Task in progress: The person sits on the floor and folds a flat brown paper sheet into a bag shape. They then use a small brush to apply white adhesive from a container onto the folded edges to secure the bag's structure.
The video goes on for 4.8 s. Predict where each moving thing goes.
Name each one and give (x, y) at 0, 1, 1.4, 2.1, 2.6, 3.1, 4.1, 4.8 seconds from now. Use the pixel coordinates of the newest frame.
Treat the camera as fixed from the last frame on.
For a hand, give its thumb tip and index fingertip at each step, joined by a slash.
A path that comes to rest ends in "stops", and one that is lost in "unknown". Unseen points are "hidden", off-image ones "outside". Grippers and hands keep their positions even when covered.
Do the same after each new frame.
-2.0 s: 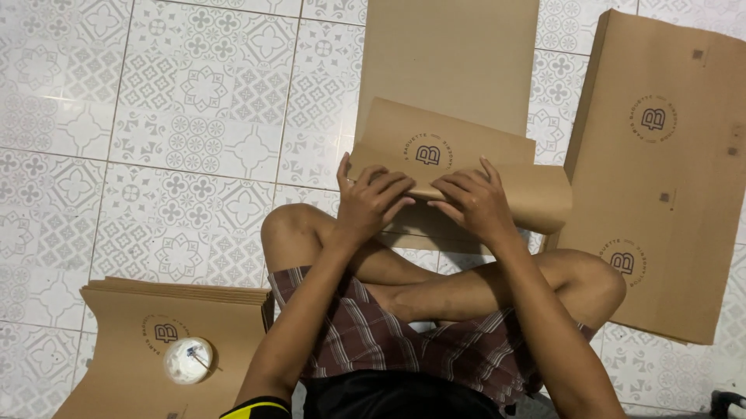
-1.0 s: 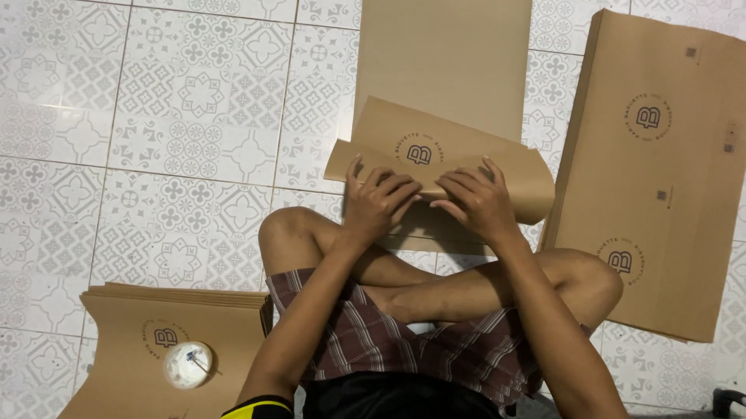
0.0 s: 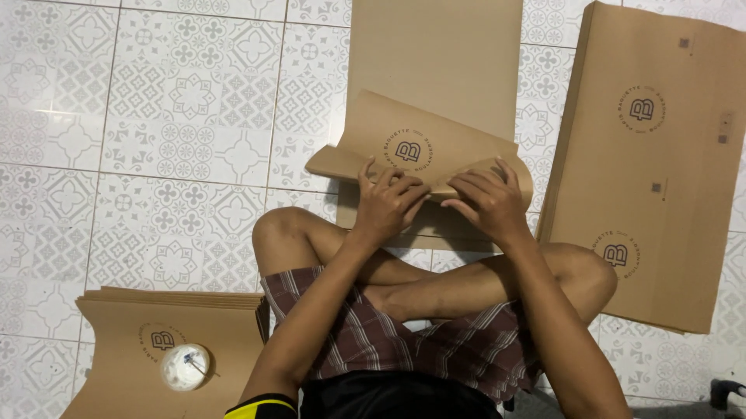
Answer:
brown paper bag with logo: (422, 156) (418, 154) (416, 152) (419, 155) (422, 157) (429, 156) (420, 99) (420, 94)
left hand: (425, 194)/(427, 189) (440, 195)/(442, 191) (444, 198)/(445, 193) (461, 198)/(461, 193) (471, 204)/(476, 196) (341, 191)/(330, 170) (371, 193)/(354, 160) (377, 199)/(363, 174)
right hand: (445, 203)/(448, 182) (457, 203)/(463, 182) (465, 205)/(472, 184) (475, 204)/(484, 186) (482, 201)/(485, 193) (506, 213)/(506, 207) (388, 199)/(392, 169) (446, 187)/(459, 158)

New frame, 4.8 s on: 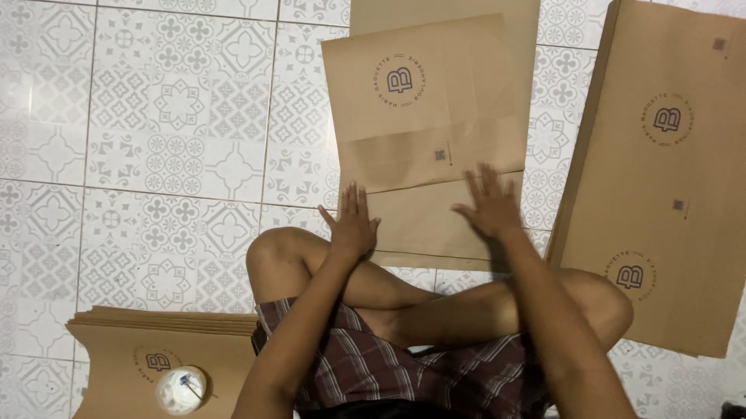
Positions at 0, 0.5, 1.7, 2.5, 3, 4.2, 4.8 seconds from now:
brown paper bag with logo: (424, 105) (427, 110) (425, 102) (424, 106) (435, 113) stops
left hand: (379, 217)/(363, 190) (368, 209)/(358, 174) (402, 164)/(405, 139) (381, 165)/(381, 139) (371, 147)/(369, 128) (437, 232)/(430, 200) (357, 224)/(360, 193)
right hand: (451, 204)/(466, 171) (508, 180)/(523, 167) (407, 165)/(418, 138) (463, 164)/(473, 136) (473, 169)/(483, 143) stops

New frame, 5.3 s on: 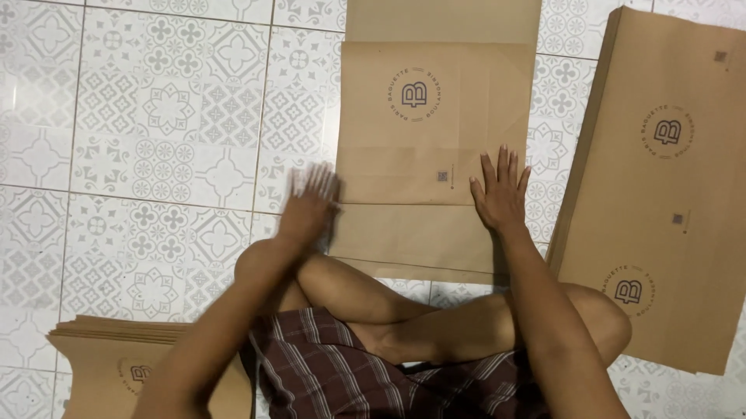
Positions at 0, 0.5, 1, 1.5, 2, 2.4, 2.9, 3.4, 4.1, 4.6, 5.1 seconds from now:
brown paper bag with logo: (435, 125) (432, 123) (433, 122) (434, 123) (437, 125) (438, 131) (433, 132) (431, 132) (432, 154) (427, 154) (436, 158)
small round glue container: (171, 401) (171, 401) (171, 401) (171, 401) (171, 401) (171, 401) (171, 401) (171, 401) (171, 401) (171, 401) (187, 390)
left hand: (338, 204)/(337, 175) (405, 238)/(398, 207) (366, 224)/(356, 196) (345, 213)/(340, 199) (344, 211)/(336, 187) (339, 206)/(338, 190) (336, 208)/(333, 194) (331, 207)/(332, 195) (350, 235)/(355, 226) (320, 270)/(323, 260) outside
right hand: (471, 177)/(483, 155) (403, 234)/(411, 203) (466, 233)/(488, 205) (516, 208)/(528, 200) (526, 208)/(531, 201) (525, 218)/(533, 203) (512, 216)/(521, 201) (520, 217)/(524, 208) (502, 249)/(503, 221) (440, 241)/(437, 233) (191, 413)/(198, 403)

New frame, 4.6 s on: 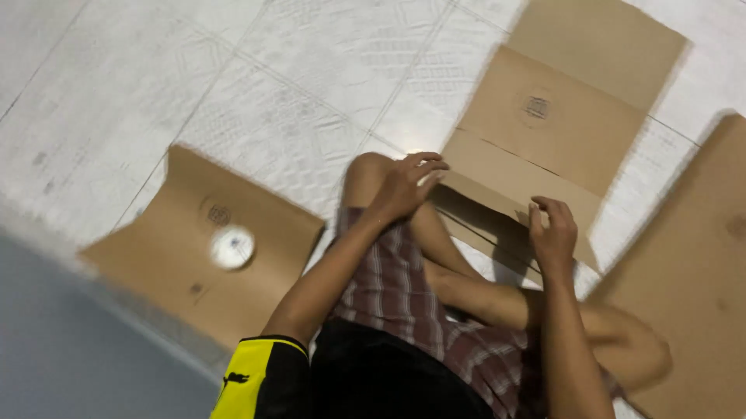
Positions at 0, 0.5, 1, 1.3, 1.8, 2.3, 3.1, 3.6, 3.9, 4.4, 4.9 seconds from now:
small round glue container: (232, 247) (240, 246) (257, 239) (259, 236) (340, 202) (441, 208) (456, 204) stops
small glue brush with blue tip: (239, 254) (239, 254) (252, 246) (259, 240) (332, 200) (455, 212) (469, 208) (476, 197) (466, 200) (466, 202) (476, 194)
left hand: (437, 178)/(448, 169) (192, 240)/(193, 228) (213, 235)/(220, 231) (219, 232)/(223, 222) (305, 200)/(307, 178) (430, 210)/(423, 179) (446, 202)/(442, 170) (448, 202)/(444, 168) (444, 198)/(441, 166) stops
right hand: (535, 206)/(536, 198) (270, 247)/(274, 245) (246, 267)/(263, 266) (273, 232)/(284, 242) (344, 215)/(348, 207) (467, 229)/(468, 222) (478, 230)/(480, 224) (488, 216)/(487, 211) (481, 217)/(479, 212) (478, 218)/(479, 214) (489, 208)/(489, 205)

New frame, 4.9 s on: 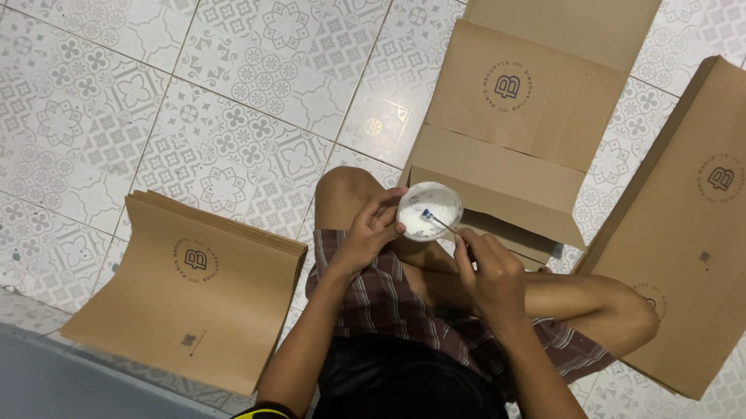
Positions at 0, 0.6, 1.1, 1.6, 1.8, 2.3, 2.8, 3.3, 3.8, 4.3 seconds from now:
brown paper bag with logo: (511, 134) (511, 134) (511, 134) (511, 134) (523, 126) (526, 137) stops
small round glue container: (429, 212) (422, 202) (303, 127) (300, 148) (305, 141) (363, 112) (340, 128) (423, 131) (473, 190) (462, 187)
small glue brush with blue tip: (442, 223) (435, 213) (476, 186) (467, 192) (473, 198) (528, 224) (516, 223) (528, 201) (471, 182) (451, 197)
left hand: (408, 225)/(404, 188) (402, 213)/(397, 179) (279, 133)/(276, 122) (279, 150)/(278, 146) (284, 142)/(281, 138) (338, 110)/(338, 100) (316, 123)/(317, 117) (394, 124)/(393, 112) (445, 187)/(445, 161) (432, 182)/(435, 158)
right hand: (458, 235)/(458, 231) (458, 222)/(456, 218) (483, 203)/(473, 207) (474, 203)/(466, 204) (486, 203)/(478, 206) (541, 224)/(536, 226) (534, 223)/(529, 226) (549, 214)/(546, 216) (480, 197)/(485, 195) (467, 208)/(469, 206)

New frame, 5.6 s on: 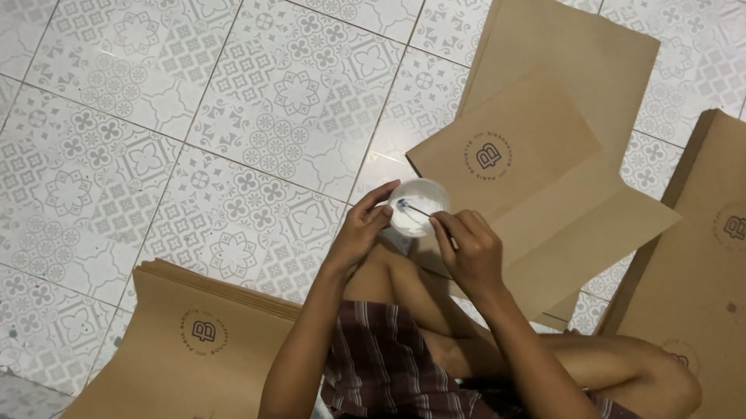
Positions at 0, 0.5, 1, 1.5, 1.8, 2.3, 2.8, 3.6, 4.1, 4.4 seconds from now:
small round glue container: (417, 207) (345, 197) (330, 201) stops
small glue brush with blue tip: (416, 209) (472, 211) (522, 224) (515, 220) (511, 218) (510, 220) (511, 219) (503, 224) (505, 222) (492, 229)
left hand: (393, 204)/(395, 180) (325, 189)/(325, 179) (309, 188)/(295, 180) (482, 243)/(468, 198) stops
right hand: (434, 218)/(436, 217) (495, 221)/(489, 221) (540, 233)/(535, 226) (531, 225)/(526, 226) (526, 224)/(524, 225) (522, 227)/(519, 228) (522, 227)/(521, 227) (514, 234)/(513, 241) (514, 232)/(513, 236) (502, 241)/(504, 247)

